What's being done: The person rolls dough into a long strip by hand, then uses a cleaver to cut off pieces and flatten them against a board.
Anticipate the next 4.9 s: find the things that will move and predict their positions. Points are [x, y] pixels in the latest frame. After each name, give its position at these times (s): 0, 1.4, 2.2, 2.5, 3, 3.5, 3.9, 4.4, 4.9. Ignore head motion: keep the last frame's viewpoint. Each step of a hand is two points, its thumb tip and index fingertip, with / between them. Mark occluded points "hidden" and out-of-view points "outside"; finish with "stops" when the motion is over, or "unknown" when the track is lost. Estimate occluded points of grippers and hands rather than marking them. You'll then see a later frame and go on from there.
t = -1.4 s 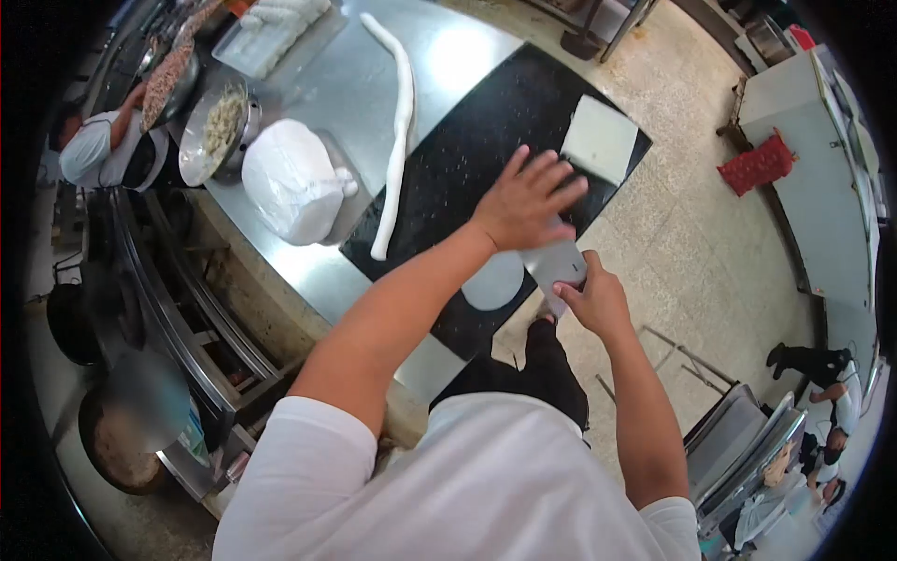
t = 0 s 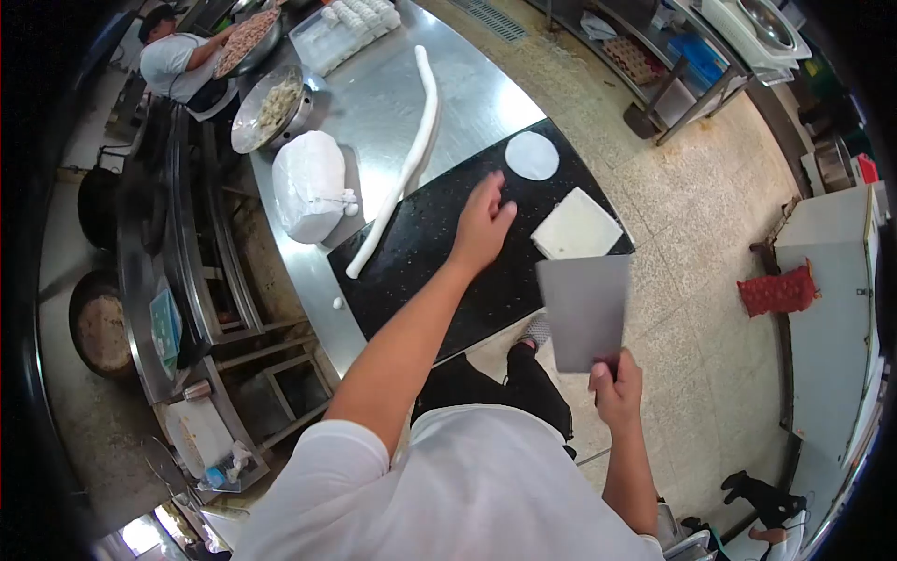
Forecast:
steel cleaver with black handle: [586, 314] [583, 345] [454, 349] [450, 380] [456, 378] [468, 372] [463, 381] [454, 378] [452, 382]
left hand: [512, 202]/[500, 175] [466, 350]/[477, 309] [470, 346]/[490, 306] [453, 375]/[485, 353] [461, 382]/[489, 359] [479, 370]/[506, 342] [474, 377]/[501, 346] [456, 376]/[489, 346] [468, 376]/[499, 347]
right hand: [593, 358]/[595, 359] [561, 386]/[558, 381] [467, 357]/[479, 356] [447, 392]/[473, 377] [448, 400]/[483, 383] [464, 392]/[499, 378] [460, 398]/[490, 380] [451, 393]/[477, 372] [451, 392]/[481, 372]

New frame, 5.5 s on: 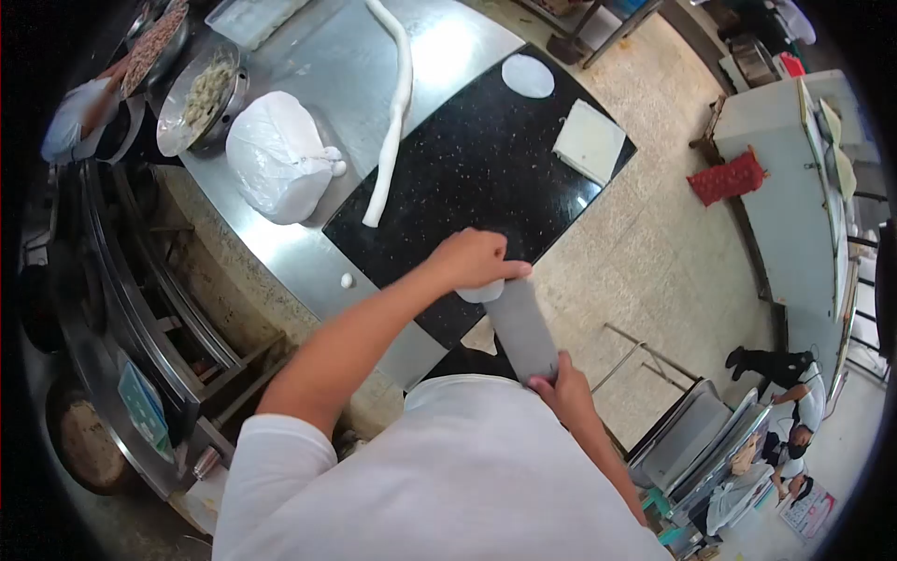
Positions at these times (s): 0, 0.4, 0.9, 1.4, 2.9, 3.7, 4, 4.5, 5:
steel cleaver with black handle: [521, 330] [486, 230] [568, 248] [589, 162] [523, 303] [511, 273] [505, 323] [513, 324] [523, 320]
round white dough wrapper: [482, 290] [478, 265] [544, 97] [527, 82] stops
left hand: [524, 268]/[493, 264] [483, 258]/[477, 237] [525, 82]/[513, 69] [390, 208]/[366, 202] [529, 289]/[540, 239] [525, 266]/[547, 225] [518, 315]/[544, 281] [524, 320]/[551, 284] [538, 307]/[558, 270]
right hand: [536, 376]/[554, 358] [518, 277]/[532, 259] [603, 279]/[608, 268] [593, 197]/[589, 202] [540, 307]/[544, 300] [515, 293]/[534, 277] [508, 345]/[531, 311] [512, 346]/[532, 322] [523, 344]/[541, 319]

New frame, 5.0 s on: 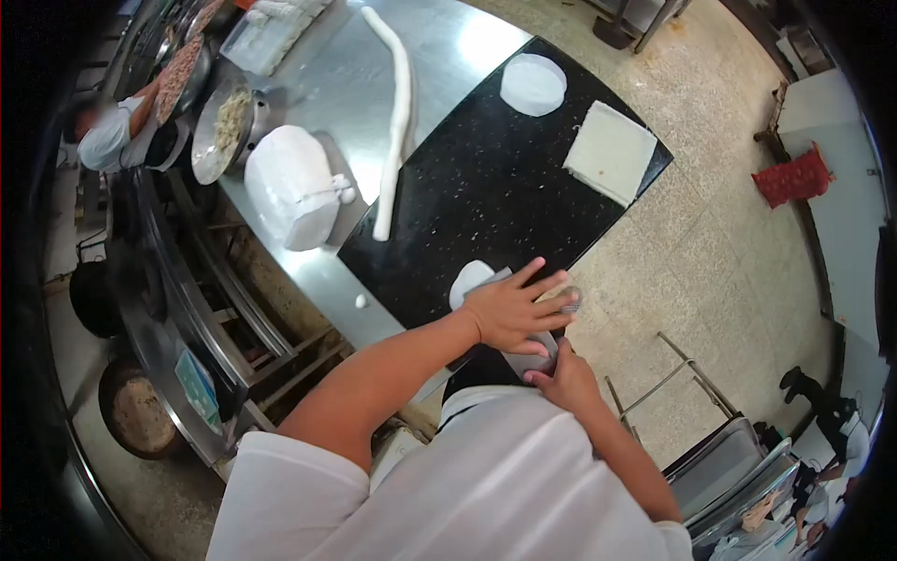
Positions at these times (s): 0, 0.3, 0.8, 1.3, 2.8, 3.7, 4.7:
steel cleaver with black handle: [528, 351] [537, 294] [547, 275] [555, 314] [448, 236] [682, 238] [508, 353]
round white dough wrapper: [471, 283] [471, 283] [471, 283] [476, 295] [529, 91] stops
left hand: [541, 341]/[569, 302] [560, 283]/[583, 235] [562, 268]/[590, 219] [489, 279]/[479, 263] [382, 228]/[369, 223] [521, 318]/[531, 269] [510, 361]/[543, 321]
right hand: [528, 373]/[553, 347] [543, 319]/[572, 297] [549, 302]/[577, 283] [565, 371]/[586, 358] [491, 282]/[493, 270] [661, 278]/[646, 276] [514, 372]/[542, 340]

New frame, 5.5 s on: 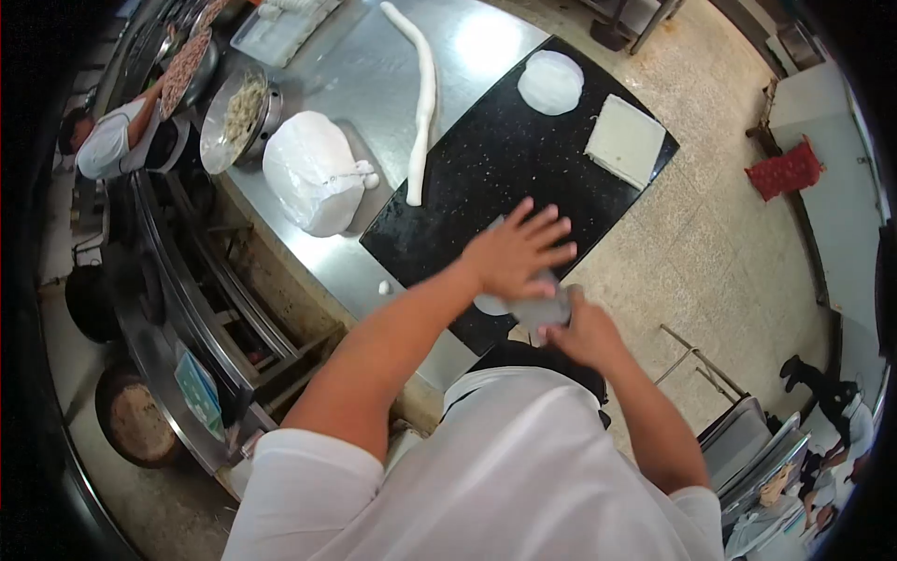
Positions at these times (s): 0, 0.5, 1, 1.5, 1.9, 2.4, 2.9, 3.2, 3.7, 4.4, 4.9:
steel cleaver with black handle: [535, 302] [542, 296] [551, 294] [561, 267] [569, 320] [529, 317] [674, 201] [625, 169] [546, 239] [430, 280] [614, 296]
long white dough strip: [426, 100] [426, 100] [426, 100] [426, 100] [426, 100] [426, 100] [426, 100] [427, 94] [407, 120] [381, 162] [375, 147]
round white dough wrapper: [491, 303] [491, 303] [491, 303] [491, 303] [496, 288] [504, 304] [544, 87] stops
left hand: [549, 288]/[570, 247] [555, 281]/[574, 237] [568, 274]/[588, 227] [581, 233]/[601, 189] [514, 277]/[506, 262] [502, 269]/[499, 256] [526, 133]/[499, 99] [425, 198]/[408, 196] [406, 249]/[400, 235] [401, 267]/[398, 257] [520, 310]/[516, 271]
right hand: [545, 331]/[572, 301] [554, 323]/[576, 294] [561, 314]/[584, 288] [564, 291]/[594, 275] [583, 372]/[600, 361] [561, 335]/[564, 313] [688, 247]/[682, 247] [631, 210]/[628, 215] [559, 296]/[564, 299] [481, 314]/[483, 307] [637, 352]/[640, 342]

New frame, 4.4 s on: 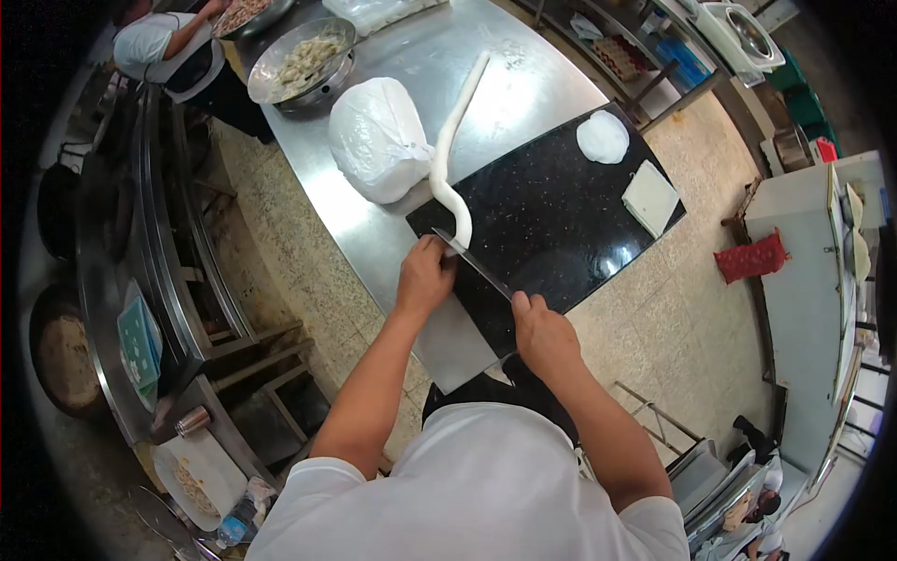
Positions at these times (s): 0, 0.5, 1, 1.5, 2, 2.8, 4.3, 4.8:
steel cleaver with black handle: [479, 269] [634, 313] [609, 260] [569, 317] [562, 313] [584, 290] [566, 360] [556, 309]
round white dough wrapper: hidden hidden hidden [520, 307] [520, 307] [520, 307] [533, 303] [553, 288]
left hand: [448, 252]/[448, 242] [548, 318]/[551, 282] [594, 280]/[595, 240] [596, 293]/[610, 252] [582, 303]/[603, 270] [601, 277]/[616, 248] [566, 287]/[550, 274] [572, 265]/[569, 254]
right hand: [523, 310]/[525, 305] [650, 361]/[650, 355] [623, 294]/[618, 305] [578, 322]/[580, 319] [562, 340]/[582, 317] [588, 312]/[607, 292] [575, 402]/[592, 391] [575, 330]/[585, 314]

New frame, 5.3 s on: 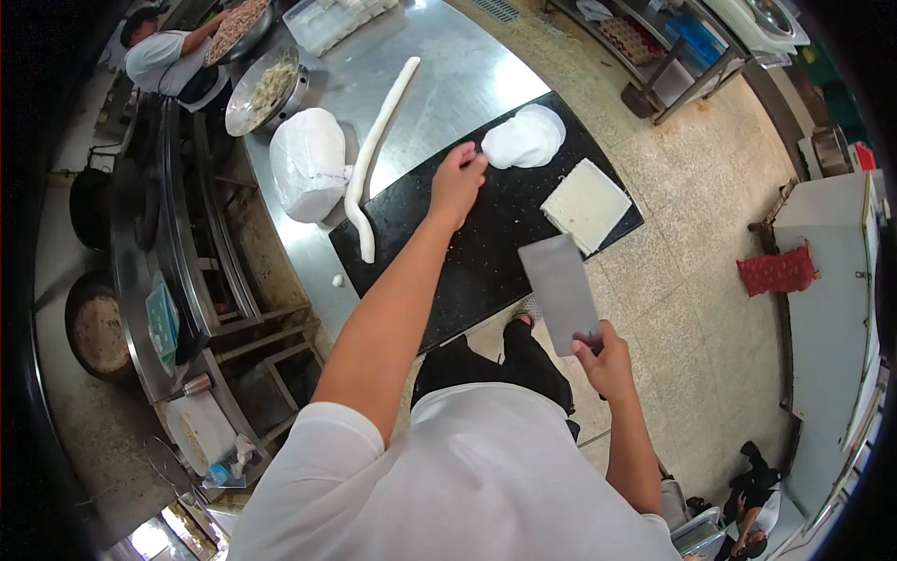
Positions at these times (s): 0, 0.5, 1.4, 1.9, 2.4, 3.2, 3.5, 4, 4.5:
steel cleaver with black handle: [561, 295] [556, 249] [490, 340] [556, 254] [466, 312] [476, 320] [460, 369] [468, 369] [458, 351]
left hand: [482, 153]/[475, 141] [377, 247]/[360, 241] [426, 332]/[429, 309] [482, 318]/[495, 277] [496, 299]/[522, 262] [487, 321]/[523, 291] [467, 374]/[502, 352] [479, 370]/[512, 342] [465, 357]/[497, 323]
right hand: [574, 342]/[586, 335] [549, 285]/[548, 289] [501, 390]/[511, 389] [552, 296]/[550, 304] [477, 323]/[492, 323] [478, 342]/[511, 327] [458, 389]/[490, 371] [470, 389]/[500, 364] [456, 372]/[482, 355]

